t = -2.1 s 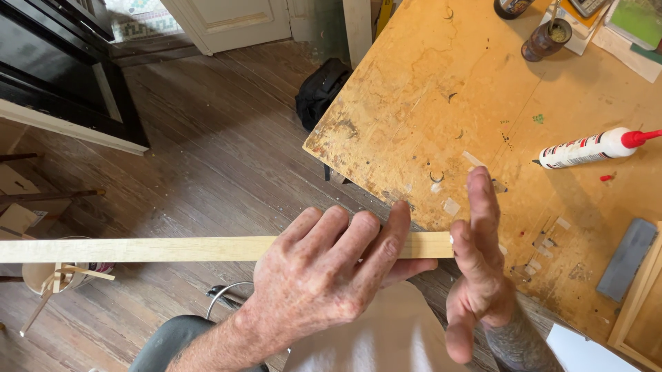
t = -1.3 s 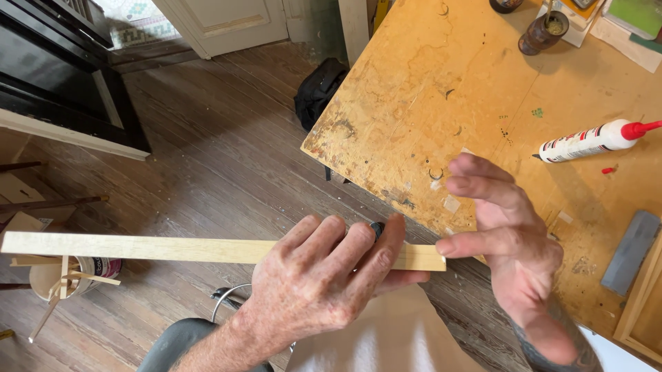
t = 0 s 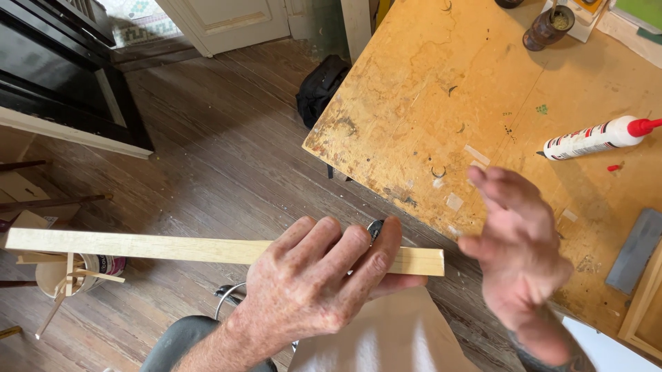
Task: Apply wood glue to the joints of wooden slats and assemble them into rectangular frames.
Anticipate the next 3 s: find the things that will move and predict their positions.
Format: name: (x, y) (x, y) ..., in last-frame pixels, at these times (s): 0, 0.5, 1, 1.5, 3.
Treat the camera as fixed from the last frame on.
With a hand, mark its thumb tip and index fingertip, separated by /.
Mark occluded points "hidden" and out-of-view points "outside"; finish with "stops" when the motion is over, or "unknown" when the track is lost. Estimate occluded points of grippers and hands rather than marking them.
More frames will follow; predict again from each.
squarish wooden frame: (228, 251) (227, 249) (226, 250) (226, 251) (236, 229)
left hand: (425, 274)/(392, 223) (425, 280)/(397, 229) (425, 279)/(393, 228) (427, 284)/(395, 232) (173, 210)/(172, 168)
right hand: (563, 354)/(462, 244) (598, 333)/(445, 276) outside/(453, 276) (580, 364)/(456, 262) (390, 253)/(411, 179)

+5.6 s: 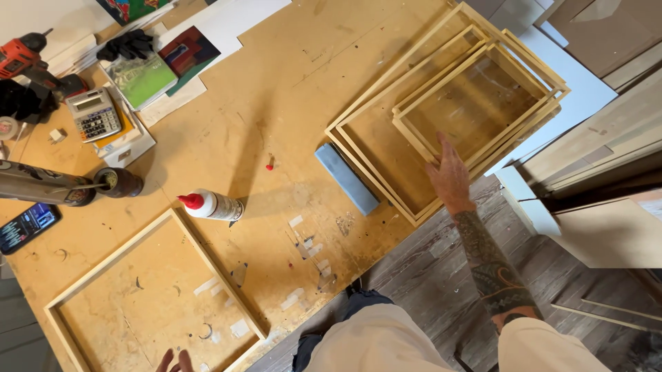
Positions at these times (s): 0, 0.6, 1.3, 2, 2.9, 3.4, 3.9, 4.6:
large rectangular wooden frame: (440, 112) (444, 113) (457, 102) outside outside outside outside outside
right hand: (429, 160)/(441, 130) (513, 138)/(542, 137) (565, 117)/(595, 131) outside outside outside outside (312, 364)/(299, 329)

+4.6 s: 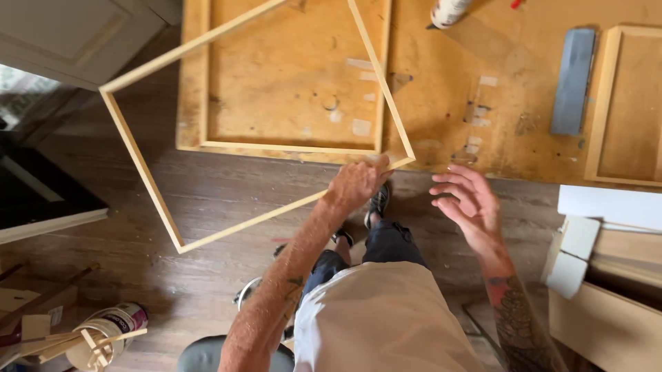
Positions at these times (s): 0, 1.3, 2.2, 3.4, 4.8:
large rectangular wooden frame: (259, 109) (298, 109) (297, 110) (295, 99) (300, 121)
white glue bottle with red nozzle: (450, 10) hidden hidden hidden (492, 80)
left hand: (389, 172)/(383, 172) (416, 143)/(416, 134) (416, 142)/(417, 135) (418, 146)/(415, 140) (417, 144)/(415, 143)
right hand: (440, 202)/(451, 166) (449, 142)/(436, 130) (453, 143)/(444, 132) unknown

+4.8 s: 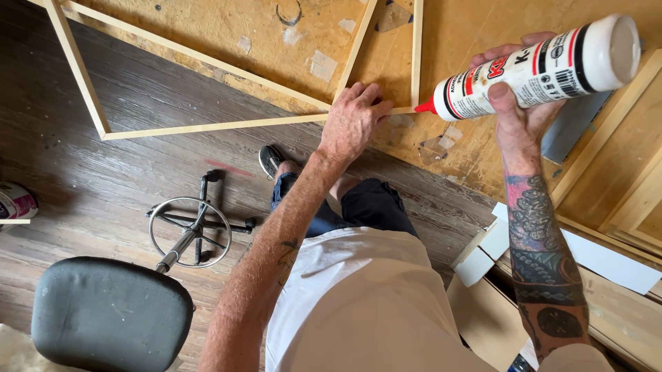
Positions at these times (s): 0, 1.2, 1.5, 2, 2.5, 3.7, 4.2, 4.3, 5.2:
large rectangular wooden frame: (243, 26) (245, 27) (244, 25) (231, 1) (228, 5) (233, 3) outside outside (251, 17)
white glue bottle with red nozzle: (533, 72) (532, 71) (537, 73) (558, 22) outside stops
left hand: (387, 114)/(384, 111) (387, 114)/(382, 112) (386, 115)/(384, 111) (387, 117)/(384, 113) (384, 116)/(380, 112) (387, 115)/(389, 107) (384, 121)/(386, 114) (384, 123)/(383, 120) (382, 126)/(383, 131)
right hand: (494, 83)/(528, 44) (485, 88)/(518, 48) (492, 86)/(525, 46) (519, 58)/(544, 30) (480, 48)/(488, 34) (427, 147)/(427, 114) (424, 132)/(439, 99) (433, 130)/(452, 98) (504, 95)/(453, 86)

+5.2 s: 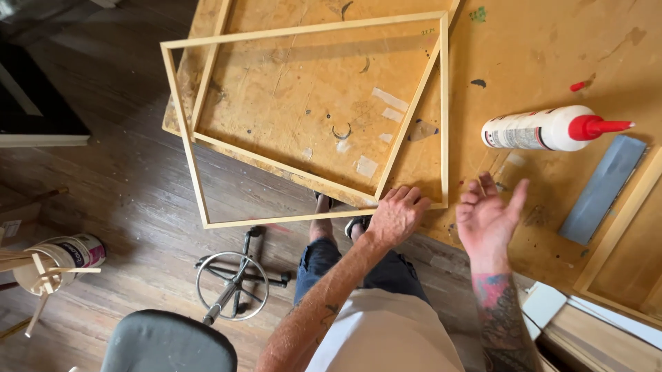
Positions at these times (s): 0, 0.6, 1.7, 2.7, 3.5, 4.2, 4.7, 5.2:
large rectangular wooden frame: (316, 122) (338, 107) (291, 112) (317, 123) (319, 107) outside outside outside
left hand: (422, 205)/(422, 209) (265, 232)/(266, 232) (228, 229)/(226, 222) (411, 133)/(409, 129) (405, 156)/(406, 158) (178, 365)/(140, 353) outside outside
right hand: (528, 188)/(483, 178) (482, 173)/(452, 183) (444, 153)/(417, 167) (509, 242)/(472, 227) (524, 261)/(508, 245) (278, 323)/(298, 263) outside outside

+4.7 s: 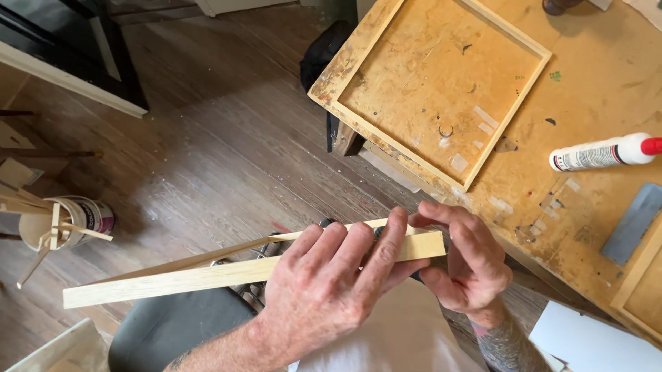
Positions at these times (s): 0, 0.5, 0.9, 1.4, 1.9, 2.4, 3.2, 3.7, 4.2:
large rectangular wooden frame: (259, 260) (241, 269) (247, 256) (259, 242) (277, 222) (289, 216) (349, 206) (273, 206) (264, 219)
left hand: (420, 260)/(401, 211) (413, 264)/(399, 218) (423, 258)/(405, 211) (429, 244)/(413, 198) (444, 230)/(430, 182) (461, 221)/(446, 173) (390, 210)/(392, 177) (396, 211)/(388, 176) (406, 221)/(390, 187)
right hand: (428, 267)/(457, 227) (416, 308)/(444, 239) (450, 306)/(456, 227) (468, 310)/(455, 220) (555, 244)/(476, 201) (519, 304)/(474, 195) (613, 164)/(602, 146) unknown

